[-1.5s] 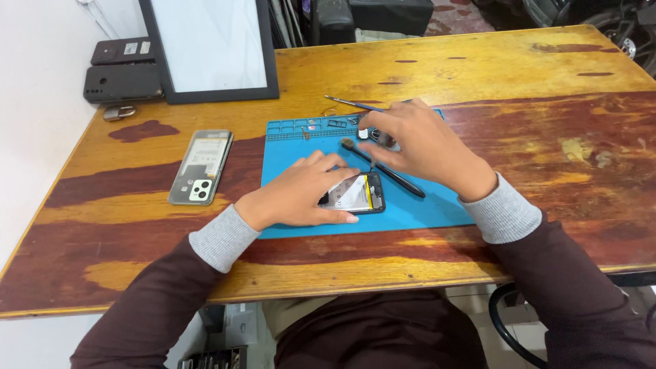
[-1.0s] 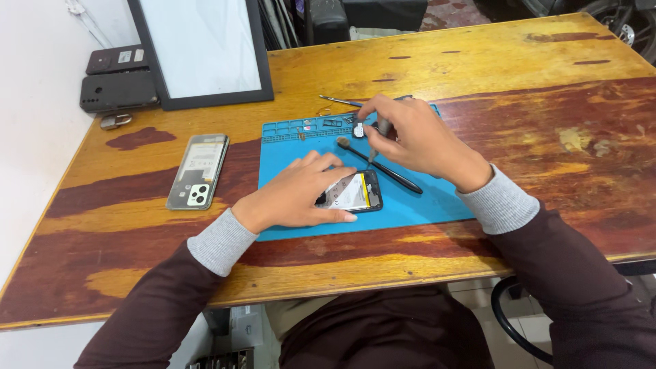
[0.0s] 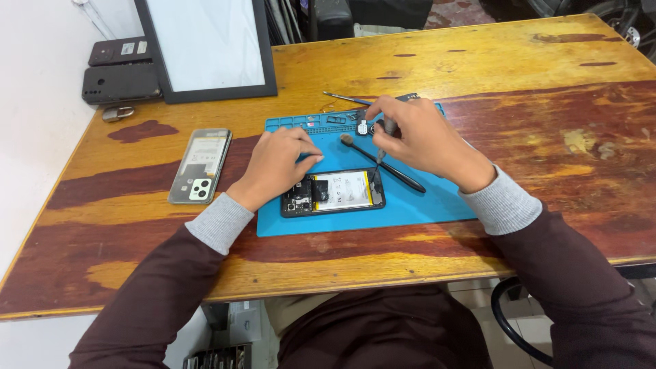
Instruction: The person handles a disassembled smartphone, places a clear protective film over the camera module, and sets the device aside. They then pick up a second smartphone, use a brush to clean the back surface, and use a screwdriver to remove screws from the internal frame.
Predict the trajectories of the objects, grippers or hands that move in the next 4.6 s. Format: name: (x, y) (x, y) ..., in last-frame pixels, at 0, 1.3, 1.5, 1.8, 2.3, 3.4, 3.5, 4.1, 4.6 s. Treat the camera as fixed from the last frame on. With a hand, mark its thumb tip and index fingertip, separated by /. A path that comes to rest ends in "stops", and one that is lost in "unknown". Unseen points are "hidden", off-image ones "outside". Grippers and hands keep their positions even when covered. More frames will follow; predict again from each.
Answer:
gray precision screwdriver: (386, 137) (378, 142) (381, 143) (381, 143) (384, 141) (382, 147) stops
left hand: (317, 160)/(318, 158) (320, 144)/(308, 153) (320, 145)/(309, 154) (323, 148)/(310, 155) (322, 148)/(310, 153) (323, 150)/(314, 152) (324, 150)/(312, 153) (322, 149)/(313, 152) (333, 166)/(328, 153)
right hand: (376, 132)/(370, 119) (371, 152)/(353, 127) (368, 142)/(359, 126) (369, 138)/(363, 121) (373, 150)/(366, 128) (366, 140)/(384, 145) (368, 141)/(384, 146) (372, 164)/(354, 139) (371, 163)/(349, 140)

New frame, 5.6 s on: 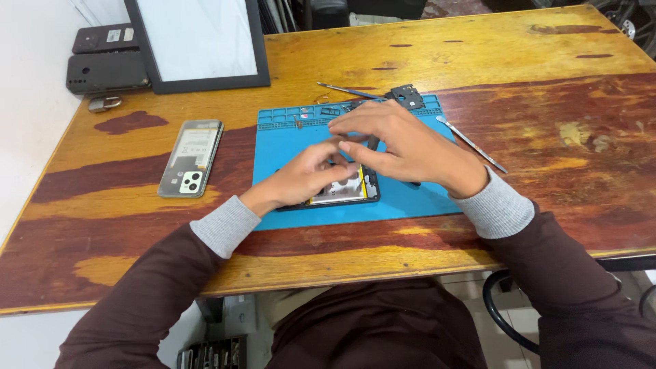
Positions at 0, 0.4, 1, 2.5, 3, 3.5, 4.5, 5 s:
gray precision screwdriver: (372, 145) (373, 143) (384, 146) (382, 143) (378, 147) (377, 155) (377, 163) (380, 164)
left hand: (351, 170)/(357, 163) (350, 164)/(357, 161) (350, 210)/(355, 167) (364, 190)/(369, 148) (363, 190)/(365, 144) (365, 184)/(369, 149) (353, 209)/(358, 166) (360, 210)/(367, 172)
right hand: (341, 149)/(331, 132) (346, 146)/(340, 129) (363, 126)/(362, 118) (355, 145)/(349, 124) (347, 139)/(337, 131) (347, 131)/(340, 128) (348, 139)/(342, 146) (351, 143)/(353, 151)

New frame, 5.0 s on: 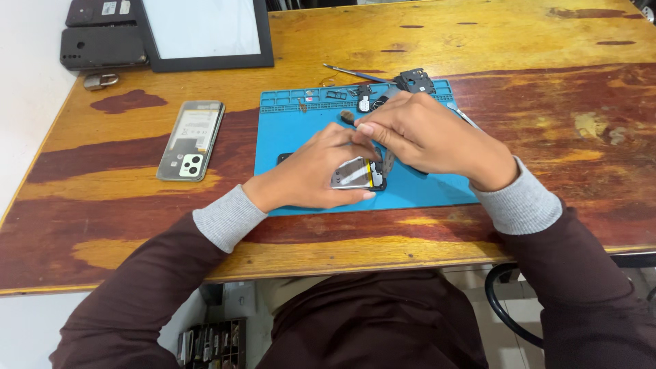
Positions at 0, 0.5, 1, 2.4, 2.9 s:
gray precision screwdriver: (391, 154) (389, 156) (392, 152) (394, 128) (355, 127)
left hand: (367, 201)/(375, 162) (376, 193)/(383, 159) (370, 190)/(380, 146) (300, 205)/(301, 146) (295, 209)/(296, 156)
right hand: (361, 131)/(362, 140) (362, 140)/(353, 140) (363, 130)/(354, 131) (372, 104)/(367, 107) (342, 80)/(340, 103)

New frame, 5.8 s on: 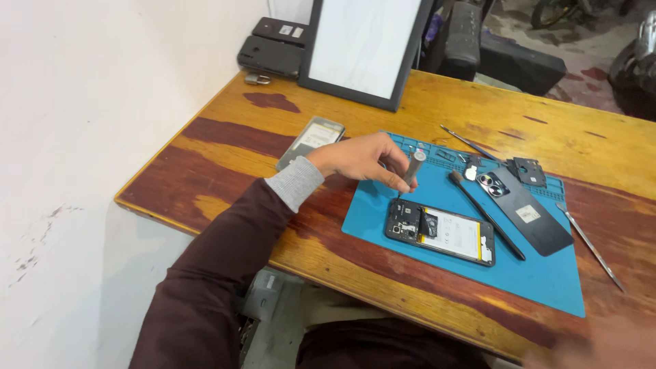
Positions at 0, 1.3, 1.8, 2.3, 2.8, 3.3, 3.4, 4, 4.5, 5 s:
gray precision screwdriver: (412, 171) (410, 176) (410, 177) (430, 170) (450, 167) (437, 177) stops
left hand: (402, 190)/(410, 186) (395, 192)/(406, 172) (395, 194)/(411, 173) (403, 203)/(408, 193) (416, 190)/(419, 184) (414, 174)/(424, 169) (410, 176)/(427, 172) (423, 197)/(428, 190) (433, 197)/(416, 172) (427, 193)/(439, 162)

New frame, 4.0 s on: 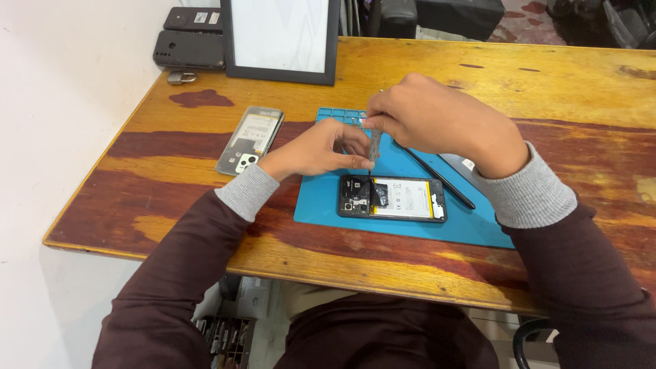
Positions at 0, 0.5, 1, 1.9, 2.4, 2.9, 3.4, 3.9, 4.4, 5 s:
gray precision screwdriver: (374, 147) (373, 146) (374, 146) (382, 147) (396, 137) (401, 133) (370, 176) (370, 176) (376, 176) (373, 181)
left hand: (369, 169)/(373, 161) (377, 167)/(359, 144) (369, 164)/(376, 131) (365, 169)/(357, 156) (364, 181)/(364, 176) (353, 174)/(361, 171) (363, 140)/(358, 134) (355, 157)/(357, 148) (372, 192)/(373, 190) (368, 200)/(358, 179)
right hand: (367, 123)/(375, 121) (366, 128)/(375, 131) (369, 130)/(373, 130) (376, 128)/(387, 126) (395, 113)/(404, 109) (405, 105)/(408, 99) (359, 157)/(361, 151) (358, 157)/(368, 154) (367, 159)/(394, 157) (362, 174)/(363, 164)

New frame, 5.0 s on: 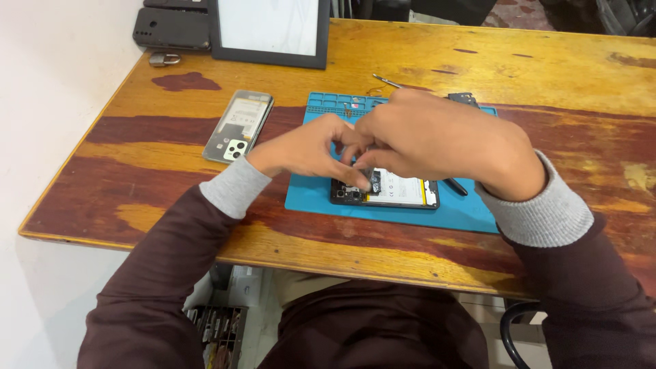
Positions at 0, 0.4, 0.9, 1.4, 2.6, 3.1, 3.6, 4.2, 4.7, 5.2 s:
gray precision screwdriver: (367, 172) (368, 176) (367, 178) (369, 177) (375, 133) (348, 161) (342, 173) (342, 170) stops
left hand: (362, 191)/(351, 170) (346, 191)/(371, 151) (350, 198)/(358, 171) (358, 198)/(360, 173) (359, 165)/(357, 158) (354, 134)/(354, 130) (342, 131)/(346, 124) (339, 179)/(346, 172) (333, 190)/(336, 172) (318, 185)/(312, 169)
right hand: (357, 165)/(357, 154) (360, 169)/(376, 158) (357, 174)/(362, 159) (361, 172)/(361, 160) (383, 113)/(388, 104) (351, 145)/(355, 134) (338, 161)/(347, 155) (335, 151)/(357, 149) (320, 159)/(328, 143) (326, 159)/(340, 154)

